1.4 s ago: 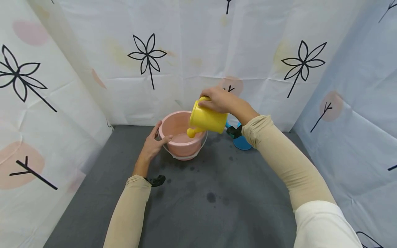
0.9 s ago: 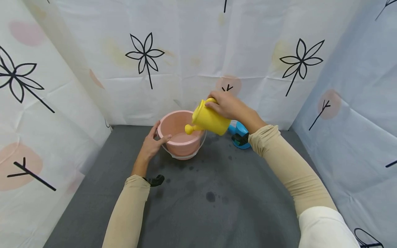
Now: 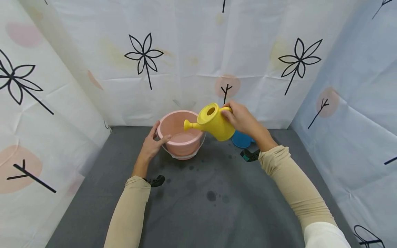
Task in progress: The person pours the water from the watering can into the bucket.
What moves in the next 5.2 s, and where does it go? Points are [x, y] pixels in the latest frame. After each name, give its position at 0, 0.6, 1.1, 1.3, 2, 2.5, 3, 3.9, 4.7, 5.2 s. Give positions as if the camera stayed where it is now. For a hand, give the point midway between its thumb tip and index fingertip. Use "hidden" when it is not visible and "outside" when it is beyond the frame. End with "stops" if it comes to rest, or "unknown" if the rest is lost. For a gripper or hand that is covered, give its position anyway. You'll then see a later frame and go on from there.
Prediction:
yellow watering can: [216, 123] [220, 125] [231, 128] [240, 129] [271, 137] [286, 140] [288, 147] stops
right hand: [222, 111] [232, 119] [247, 125] [255, 127] [290, 138] [303, 144] [302, 151] [299, 155] [284, 143] [266, 138]

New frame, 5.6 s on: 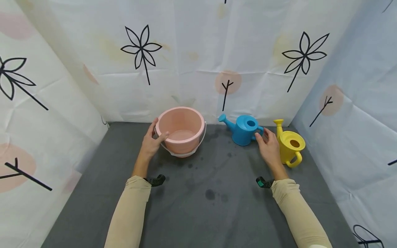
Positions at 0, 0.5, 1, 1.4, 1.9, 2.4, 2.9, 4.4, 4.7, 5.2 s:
blue watering can: [245, 130] [245, 130] [245, 130] [243, 131] [243, 132] [243, 131] [240, 126] [222, 129] [218, 128] [215, 128]
right hand: [261, 131] [261, 129] [260, 128] [257, 131] [257, 131] [257, 128] [256, 121] [235, 118] [229, 117] [225, 115]

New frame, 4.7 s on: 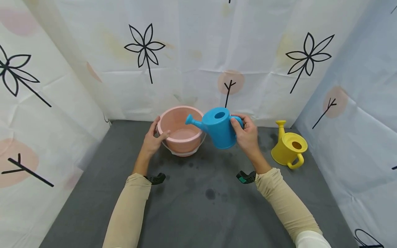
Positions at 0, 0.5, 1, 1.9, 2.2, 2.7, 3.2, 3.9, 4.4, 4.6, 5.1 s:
blue watering can: [220, 128] [217, 128] [216, 128] [216, 126] [216, 125] stops
right hand: [231, 117] [227, 115] [225, 115] [222, 111] [221, 110] [218, 109] [217, 107] stops

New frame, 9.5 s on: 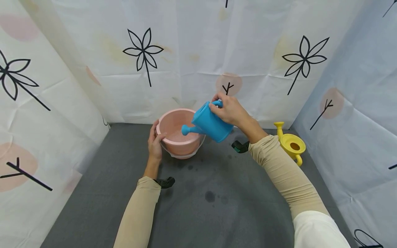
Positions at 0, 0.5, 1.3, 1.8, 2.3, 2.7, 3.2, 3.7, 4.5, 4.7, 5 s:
right hand: [212, 104] [211, 104] [210, 104] [208, 104] [206, 104] [206, 103] [205, 102] [205, 102] [201, 102] stops

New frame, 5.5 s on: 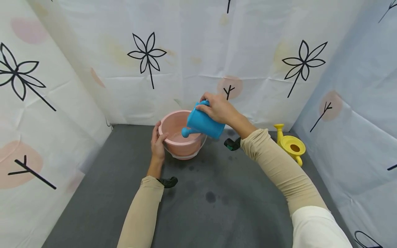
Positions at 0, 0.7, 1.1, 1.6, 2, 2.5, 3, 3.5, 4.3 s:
blue watering can: [206, 122] [202, 118] [199, 117] [198, 118] [199, 118] [200, 116] stops
right hand: [198, 105] [191, 101] [187, 101] stops

